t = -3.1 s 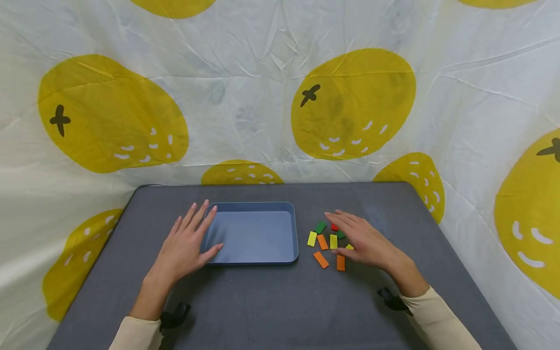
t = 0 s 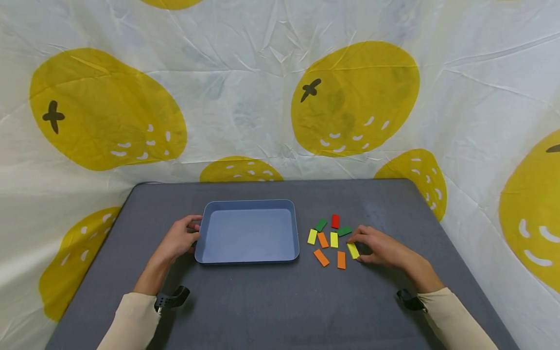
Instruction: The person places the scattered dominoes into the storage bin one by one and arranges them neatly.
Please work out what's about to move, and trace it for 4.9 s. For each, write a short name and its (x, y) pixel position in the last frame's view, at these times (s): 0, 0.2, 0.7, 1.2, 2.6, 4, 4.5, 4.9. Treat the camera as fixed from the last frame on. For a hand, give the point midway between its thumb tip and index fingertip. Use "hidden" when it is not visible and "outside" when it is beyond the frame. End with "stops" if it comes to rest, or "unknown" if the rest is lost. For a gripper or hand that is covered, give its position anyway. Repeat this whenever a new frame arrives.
yellow domino: (353, 251) (352, 249) (340, 239) (320, 226) (258, 218) (219, 230) stops
right hand: (359, 253) (357, 252) (347, 242) (327, 231) (263, 221) (223, 232) (224, 227) (244, 219)

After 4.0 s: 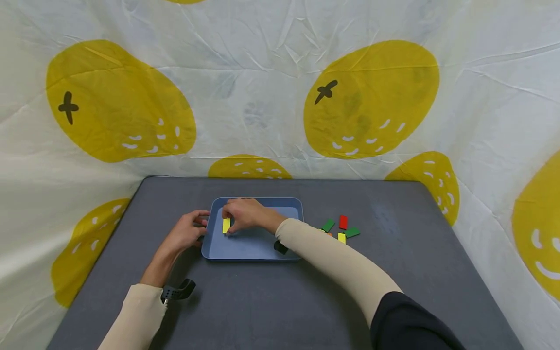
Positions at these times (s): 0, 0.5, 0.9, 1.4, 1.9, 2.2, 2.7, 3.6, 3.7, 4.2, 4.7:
right hand: (231, 229) (232, 223) (251, 216) (284, 215) (311, 219) (319, 225) (325, 232) (324, 238) stops

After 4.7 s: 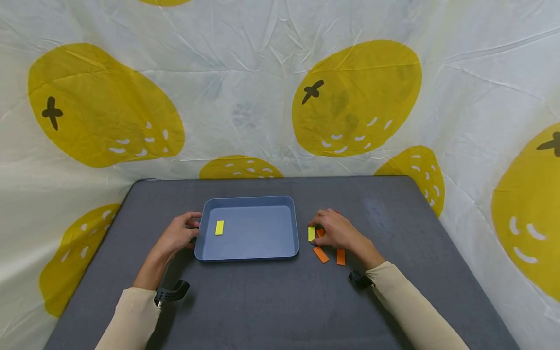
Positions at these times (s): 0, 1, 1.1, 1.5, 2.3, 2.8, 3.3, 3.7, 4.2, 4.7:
yellow domino: (312, 233) (307, 224) (306, 224) (301, 221) (287, 216) (273, 216) (255, 218) (246, 218) (239, 218) (232, 221)
right hand: (316, 236) (312, 228) (311, 227) (306, 224) (291, 219) (277, 220) (259, 221) (250, 221) (242, 222) (235, 224)

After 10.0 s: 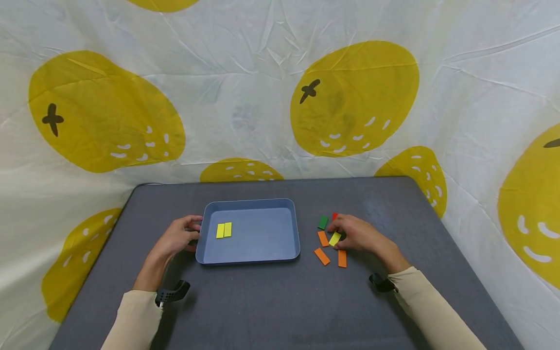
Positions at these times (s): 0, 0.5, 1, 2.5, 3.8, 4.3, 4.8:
yellow domino: (334, 238) (334, 238) (334, 236) (328, 231) (294, 219) (278, 219) (261, 220)
right hand: (338, 242) (338, 240) (339, 239) (332, 233) (299, 222) (282, 222) (265, 222)

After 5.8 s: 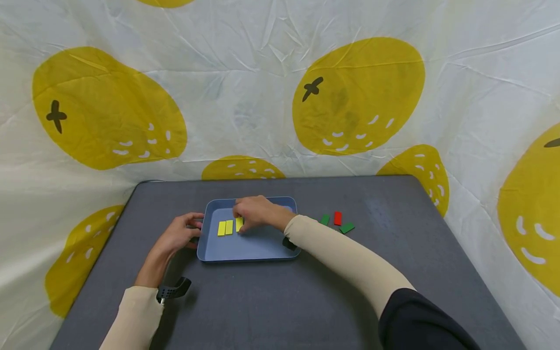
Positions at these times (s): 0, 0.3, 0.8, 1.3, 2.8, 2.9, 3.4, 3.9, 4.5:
right hand: (243, 227) (241, 229) (239, 232) (246, 222) (309, 230) (313, 233) (325, 248) (329, 256) (329, 258)

